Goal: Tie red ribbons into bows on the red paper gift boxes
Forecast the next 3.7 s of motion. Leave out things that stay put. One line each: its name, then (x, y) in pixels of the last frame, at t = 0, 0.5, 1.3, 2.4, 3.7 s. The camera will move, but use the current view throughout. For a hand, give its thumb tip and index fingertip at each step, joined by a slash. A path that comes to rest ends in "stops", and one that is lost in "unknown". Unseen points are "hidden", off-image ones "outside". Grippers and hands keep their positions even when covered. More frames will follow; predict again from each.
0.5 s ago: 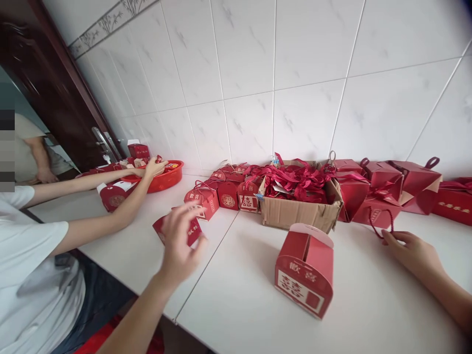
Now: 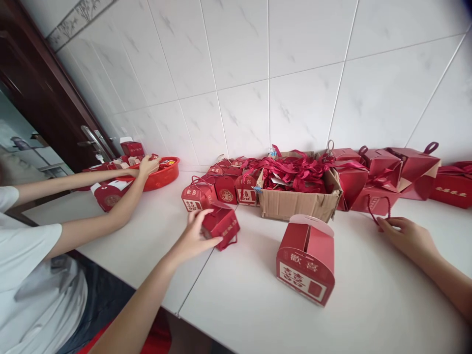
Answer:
red hexagonal gift box with cord handle and gold emblem: (221, 225) (243, 206) stops
red double-happiness gift box with thin cord: (198, 197) (198, 197) (216, 203) (214, 196) (214, 196)
left hand: (219, 235)/(213, 211) (237, 204)/(222, 187) (220, 203)/(211, 191) (276, 151)/(275, 155) (262, 159)/(258, 165)
right hand: (377, 220)/(379, 232) (375, 220)/(378, 231) (374, 222)/(378, 234) (395, 128)/(382, 149) (409, 128)/(392, 149)

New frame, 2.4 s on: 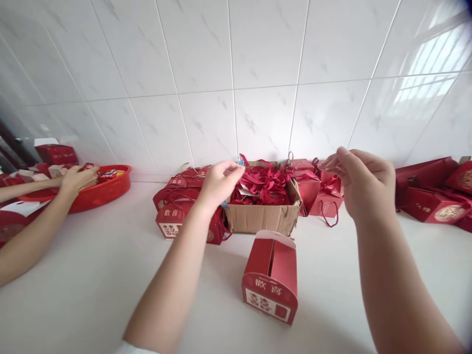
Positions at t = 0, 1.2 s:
left hand: (241, 167)/(241, 170) (230, 173)/(226, 180)
right hand: (339, 152)/(331, 170) (350, 156)/(339, 175)

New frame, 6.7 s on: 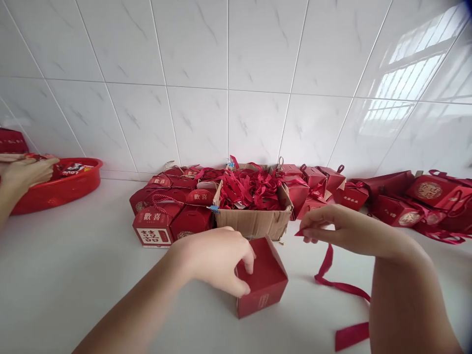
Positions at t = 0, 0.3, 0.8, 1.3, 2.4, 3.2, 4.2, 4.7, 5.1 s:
red satin ribbon: (336, 284) (333, 284) (326, 282) (321, 282) (312, 283) (317, 271) (313, 249) (291, 276) (291, 277)
left hand: (245, 289)/(252, 278) (237, 280)/(249, 277) (233, 280)/(249, 277) (249, 283)/(252, 277) (269, 258)/(270, 266) (253, 216)/(255, 229) (240, 244)/(225, 257) (225, 248)/(217, 253) (222, 248)/(215, 249)
right hand: (304, 232)/(301, 239) (297, 234)/(302, 245) (284, 248)/(297, 257) (280, 245)/(289, 253) (281, 249)/(292, 264) (279, 223)/(279, 240) (387, 182)/(353, 200) (271, 233)/(284, 236) (263, 237)/(278, 239)

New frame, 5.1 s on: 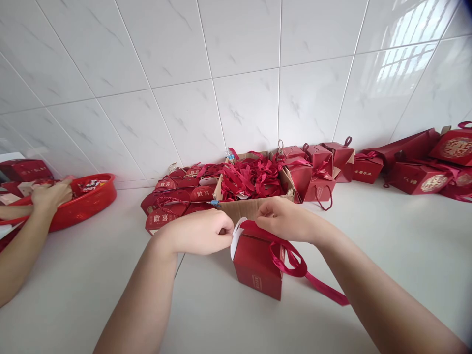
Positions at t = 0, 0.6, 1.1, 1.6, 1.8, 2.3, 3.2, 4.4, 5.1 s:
red gift box with rounded top flaps: (258, 261) (258, 261) (260, 261) (259, 262) (259, 262) (259, 262) (268, 262) (263, 264) (263, 267)
red satin ribbon: (291, 260) (292, 261) (291, 261) (290, 262) (286, 257) (263, 237) (261, 236) (251, 237) (250, 239)
left hand: (223, 240)/(216, 241) (225, 240)/(216, 244) (242, 225)/(222, 239) (234, 232)/(224, 239) (235, 221)/(229, 233) (190, 161)/(199, 171) (205, 174)/(212, 187) (200, 178)/(201, 164) (225, 168)/(233, 163)
right hand: (261, 225)/(276, 225) (258, 228)/(272, 228) (255, 230)/(268, 232) (254, 232)/(268, 232) (258, 225)/(272, 232) (297, 267)/(300, 256) (320, 191)/(315, 201) (281, 181)/(285, 193) (282, 170)/(278, 181)

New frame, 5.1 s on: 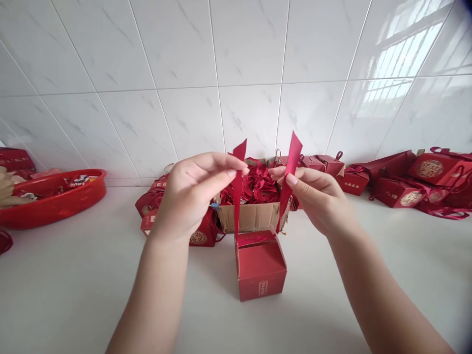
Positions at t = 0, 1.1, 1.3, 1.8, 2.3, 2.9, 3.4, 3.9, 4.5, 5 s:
red satin ribbon: (257, 239) (266, 241) (267, 244) (262, 242) (267, 238) (265, 241) (264, 243) (265, 242) (263, 243) (269, 210)
left hand: (237, 173)/(245, 170) (264, 181)/(263, 171) (259, 177)/(261, 180) (245, 175)/(241, 173) (242, 162)/(236, 170) (238, 158)/(235, 171) (237, 157)/(233, 171) (240, 157)/(237, 169) (244, 159)/(239, 169) (280, 190)/(268, 192)
right hand: (287, 178)/(282, 188) (271, 188)/(260, 192) (276, 183)/(268, 191) (288, 171)/(288, 177) (298, 162)/(296, 172) (299, 162)/(298, 178) (297, 166)/(292, 175) (300, 165)/(295, 176) (300, 164)/(294, 173) (280, 188)/(278, 197)

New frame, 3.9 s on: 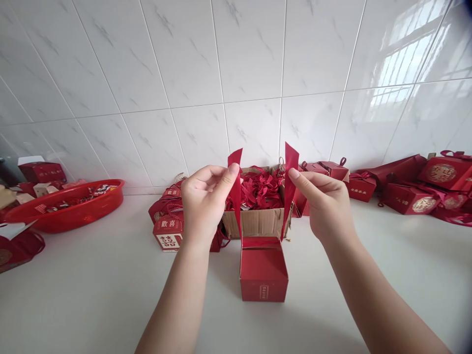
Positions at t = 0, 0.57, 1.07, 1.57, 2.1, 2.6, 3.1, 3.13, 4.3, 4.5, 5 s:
red satin ribbon: (261, 242) (259, 243) (265, 213) (271, 207) (270, 205) (268, 212) (260, 203) (261, 203) (264, 246) (264, 253) (265, 254)
left hand: (238, 167)/(236, 177) (242, 169)/(238, 178) (274, 195)/(265, 197) (275, 196)/(260, 197) (268, 207)/(271, 210) (266, 214)/(264, 215) unknown
right hand: (292, 173)/(289, 183) (292, 172)/(288, 180) (274, 193)/(273, 202) (276, 188)/(270, 200) (278, 197)/(272, 206) (275, 214)/(270, 220) (274, 202)/(267, 203) (275, 200)/(269, 203) (328, 266)/(329, 275) (338, 272)/(340, 284) (318, 261)/(316, 259)

